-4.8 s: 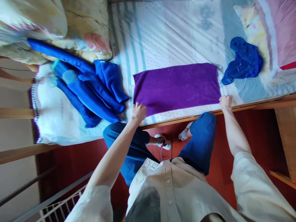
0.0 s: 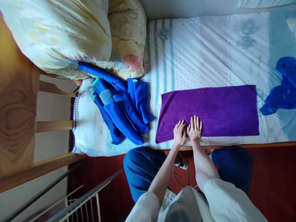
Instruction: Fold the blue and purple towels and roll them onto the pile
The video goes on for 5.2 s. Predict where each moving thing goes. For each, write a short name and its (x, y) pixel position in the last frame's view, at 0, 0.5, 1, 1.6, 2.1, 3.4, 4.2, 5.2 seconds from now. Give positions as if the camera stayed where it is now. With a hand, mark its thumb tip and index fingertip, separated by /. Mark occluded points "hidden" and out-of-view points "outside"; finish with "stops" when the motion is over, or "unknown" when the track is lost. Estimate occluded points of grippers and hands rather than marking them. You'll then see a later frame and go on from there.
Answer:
left hand: (182, 127)/(185, 122) (161, 95)/(161, 93) (159, 91)/(160, 87) (176, 101)/(173, 92) (176, 103)/(173, 93) (179, 130)/(179, 119) (193, 143)/(192, 141) (203, 140)/(206, 132)
right hand: (190, 123)/(190, 114) (189, 123)/(190, 115) (189, 123)/(190, 115) (189, 124)/(190, 115) (188, 124)/(189, 115) (240, 100)/(243, 93) (227, 160)/(223, 154) (206, 138)/(206, 136)

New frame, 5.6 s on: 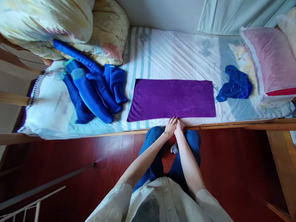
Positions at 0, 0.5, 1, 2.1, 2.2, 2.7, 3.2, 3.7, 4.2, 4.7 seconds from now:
purple towel: (173, 99) (173, 99) (173, 99) (175, 99) (176, 98) (169, 98) (171, 68) (192, 63) (191, 74) (193, 82)
left hand: (175, 125)/(178, 120) (171, 105)/(176, 105) (177, 88)/(176, 83) (176, 71)/(176, 69) (175, 68)/(177, 67) (148, 32)/(149, 27) unknown

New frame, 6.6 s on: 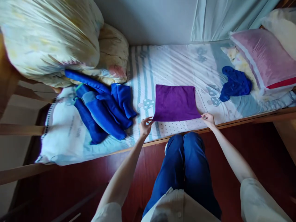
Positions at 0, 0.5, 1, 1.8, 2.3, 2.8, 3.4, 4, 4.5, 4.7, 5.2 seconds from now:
purple towel: (176, 103) (176, 105) (176, 112) (173, 110) (173, 110) (173, 110) (173, 110) (173, 110) (175, 111) (174, 110) (174, 107)
left hand: (153, 120)/(152, 116) (155, 124)/(152, 122) (155, 133)/(153, 131) (169, 103)/(165, 96) (168, 101)/(165, 94) (169, 116)/(167, 108) (164, 127)/(159, 120) (162, 135)/(161, 126) (154, 134)/(160, 128) (154, 133)/(160, 128) (153, 123)/(153, 128)
right hand: (198, 116)/(203, 116) (196, 120)/(203, 120) (197, 126)/(204, 127) (180, 98)/(181, 92) (179, 100)/(180, 93) (184, 114)/(185, 106) (189, 124)/(189, 115) (193, 129)/(191, 121) (199, 127)/(193, 122) (199, 125)/(194, 122) (196, 116)/(198, 120)

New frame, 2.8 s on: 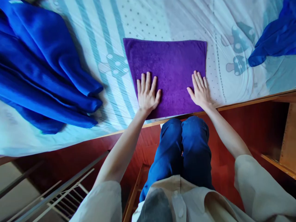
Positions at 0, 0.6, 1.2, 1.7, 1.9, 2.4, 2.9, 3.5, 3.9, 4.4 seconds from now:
left hand: (164, 90)/(158, 75) (156, 107)/(148, 95) (155, 116)/(152, 104) (144, 115)/(152, 107) (143, 114)/(151, 107) (140, 100)/(141, 106) (139, 102)/(142, 104) (138, 103)/(137, 99) (140, 104)/(142, 99) (141, 104)/(141, 98)
right hand: (187, 88)/(189, 72) (193, 103)/(194, 88) (198, 109)/(196, 98) (206, 107)/(198, 100) (206, 103)/(199, 99) (205, 92)/(207, 98) (206, 91)/(203, 93) (206, 92)/(203, 93) stops

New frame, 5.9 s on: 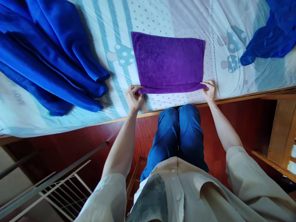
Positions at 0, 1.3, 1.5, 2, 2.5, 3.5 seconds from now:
left hand: (142, 90)/(144, 87) (140, 82)/(139, 88) (141, 82)/(139, 88) (138, 80)/(138, 85) stops
right hand: (202, 88)/(199, 83) (199, 80)/(202, 86) stops

